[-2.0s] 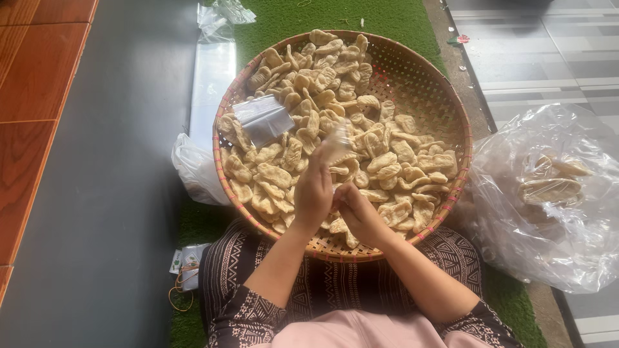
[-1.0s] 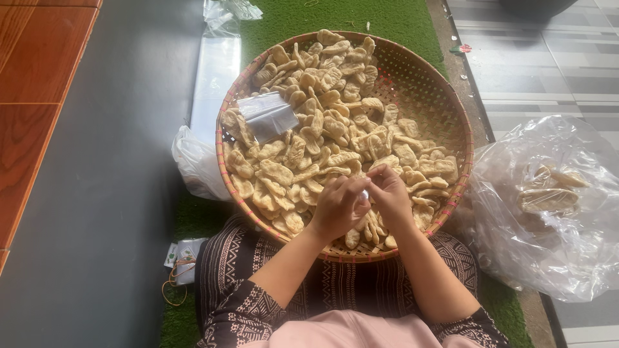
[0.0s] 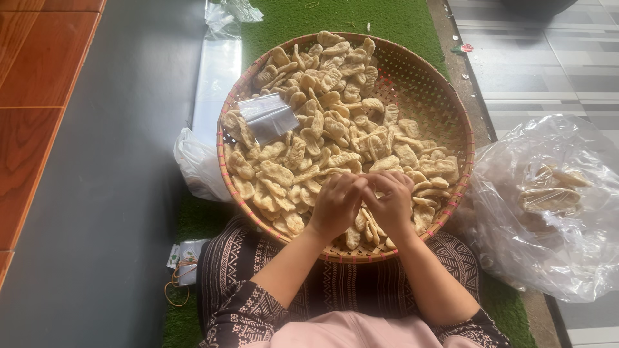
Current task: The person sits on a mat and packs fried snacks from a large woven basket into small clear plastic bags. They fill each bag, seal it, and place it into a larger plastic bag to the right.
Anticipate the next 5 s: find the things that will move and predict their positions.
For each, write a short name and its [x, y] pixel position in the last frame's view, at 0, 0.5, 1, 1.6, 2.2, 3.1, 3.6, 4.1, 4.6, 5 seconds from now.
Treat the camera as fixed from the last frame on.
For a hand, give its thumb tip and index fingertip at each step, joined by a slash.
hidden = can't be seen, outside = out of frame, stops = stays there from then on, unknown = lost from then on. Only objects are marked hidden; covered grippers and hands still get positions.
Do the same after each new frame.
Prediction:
small clear snack bag: [364, 196] [364, 192] [365, 196] [359, 197] [351, 192] [434, 163] [556, 179] [542, 185] [542, 185] hidden
left hand: [364, 192]/[364, 180] [365, 191]/[355, 178] [365, 194]/[360, 185] [359, 191]/[357, 189] [331, 179]/[328, 186] [332, 170]/[329, 157] [288, 155]/[275, 141] [280, 153]/[270, 141] [264, 150]/[258, 145] [252, 140]/[258, 141]
right hand: [360, 185]/[361, 181] [367, 188]/[364, 184] [371, 202]/[374, 190] [355, 201]/[352, 177] [350, 199]/[357, 192] [440, 173]/[437, 183] [526, 182]/[537, 179] [529, 182]/[553, 165] [403, 177]/[406, 154] [365, 191]/[362, 172]

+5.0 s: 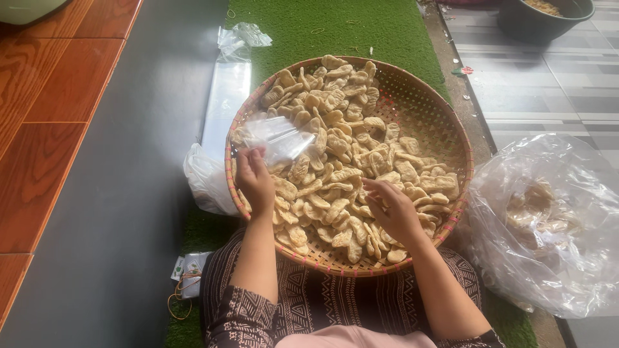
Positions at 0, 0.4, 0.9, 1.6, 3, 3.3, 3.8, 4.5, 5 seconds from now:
small clear snack bag: [274, 141] [343, 191] [359, 195] [363, 194] [399, 173] [397, 175] [370, 191] [321, 172] [319, 171]
empty small clear bag: hidden [297, 175] [278, 184] [278, 184] [311, 160] [280, 135] [280, 137] hidden hidden
left hand: [260, 151]/[266, 152] [363, 201]/[357, 192] [365, 208]/[363, 191] [353, 201]/[351, 174] [291, 156]/[295, 150] [278, 153]/[256, 142] [372, 202]/[367, 187] [311, 172]/[309, 149] [314, 172]/[320, 164]
right hand: [367, 200]/[364, 182] [357, 214]/[359, 200] [372, 200]/[377, 193] [373, 199]/[379, 178] [405, 188]/[413, 163] [403, 179]/[407, 162] [377, 197]/[380, 175] [373, 190]/[377, 167] [357, 207]/[358, 183]

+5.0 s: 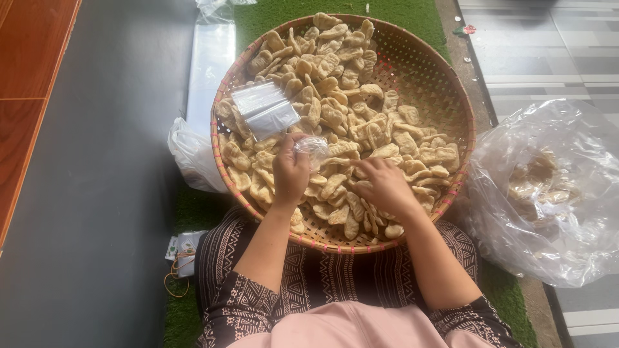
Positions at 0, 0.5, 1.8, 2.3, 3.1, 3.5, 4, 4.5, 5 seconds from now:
small clear snack bag: [310, 150] [319, 154] [344, 166] [342, 169] [361, 178] [373, 172] [376, 168] [379, 178] [326, 157]
handful of fried snack pieces: [360, 174] [341, 168] [347, 177] [343, 181] [358, 190] [359, 186] [359, 181] [371, 180] [322, 151]
left hand: [305, 150]/[312, 142] [313, 149]/[318, 143] [335, 168]/[347, 153] [330, 169]/[344, 159] [361, 204]/[362, 181] [343, 192]/[347, 180] [350, 189]/[349, 183] [369, 190]/[359, 170] [325, 157]/[340, 164]
right hand: [351, 186]/[352, 160] [352, 186]/[345, 170] [353, 179]/[345, 169] [339, 196]/[340, 182] [359, 186]/[352, 179] [414, 159]/[408, 156] [382, 165]/[378, 147] [414, 162]/[414, 154] [336, 199]/[331, 196]

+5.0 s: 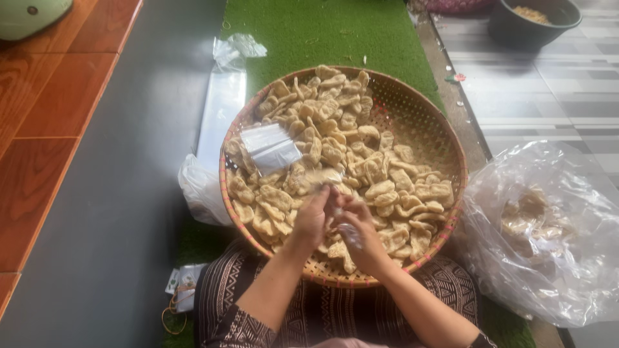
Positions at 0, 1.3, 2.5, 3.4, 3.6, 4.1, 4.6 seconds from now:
small clear snack bag: [326, 186] [361, 216] [355, 204] [354, 200] [350, 200] [353, 207] [338, 201]
left hand: [325, 186]/[340, 192] [362, 220]/[365, 203] [352, 205]/[352, 202] [351, 202]/[348, 201] [352, 198]/[349, 201] [353, 208]/[351, 209] [332, 198]/[329, 200]
right hand: [336, 227]/[331, 224] [362, 199]/[362, 199] [357, 201]/[354, 193] [358, 203]/[354, 187] [350, 210]/[348, 188] [350, 212]/[355, 200] [336, 214]/[346, 208]

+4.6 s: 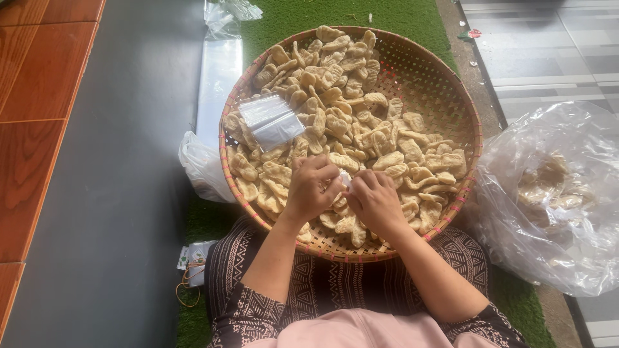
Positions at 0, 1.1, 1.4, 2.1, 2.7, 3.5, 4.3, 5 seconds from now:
small clear snack bag: [346, 182] [557, 179] [557, 179] hidden hidden hidden hidden hidden
small clear plastic bag: hidden hidden hidden [273, 127] [281, 148] [360, 181] [368, 177] [364, 182]
empty small clear bag: hidden hidden hidden hidden [285, 154] [350, 190] [324, 186] [334, 170]
left hand: [339, 178]/[336, 180] [292, 161]/[290, 147] [287, 156]/[285, 148] [271, 145]/[265, 147] [262, 140]/[262, 143] [358, 182]/[350, 194] [359, 185]/[360, 171] [363, 189]/[362, 175]
right hand: [345, 195]/[355, 188] [470, 153]/[509, 128] [395, 147]/[418, 105] [354, 191]/[352, 166] [353, 191]/[350, 168] [370, 177]/[368, 179] [372, 178]/[367, 170] [371, 181]/[370, 170]

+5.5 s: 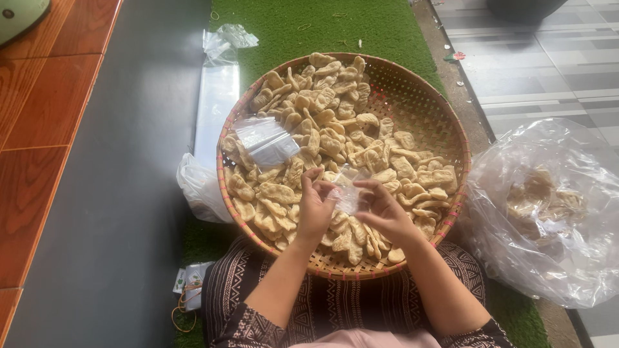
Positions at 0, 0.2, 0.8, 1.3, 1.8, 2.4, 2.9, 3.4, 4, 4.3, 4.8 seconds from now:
small clear plastic bag: [345, 195] [357, 186] [303, 180] [345, 226] [320, 188] [359, 205] [368, 199] [364, 200] [330, 188] [331, 189] [321, 187]
empty small clear bag: [346, 178] [360, 174] [335, 163] [354, 199] [420, 141] [429, 137] stops
left hand: [338, 191]/[324, 169] [356, 208]/[353, 180] [298, 178]/[295, 167] [344, 225]/[355, 214] [315, 188]/[308, 169] [360, 210]/[358, 208] [363, 216]/[354, 206] [362, 215]/[356, 193] [326, 189]/[314, 162] [331, 190]/[324, 166] [319, 184]/[322, 176]
right hand: [357, 213]/[354, 190] [368, 194]/[368, 172] [352, 201]/[351, 186] [347, 215]/[344, 187] [419, 160]/[452, 133] [362, 210]/[358, 200] [372, 200]/[372, 181] [377, 204]/[369, 181] [387, 190]/[390, 164] [426, 184]/[430, 168] [384, 218]/[379, 199]

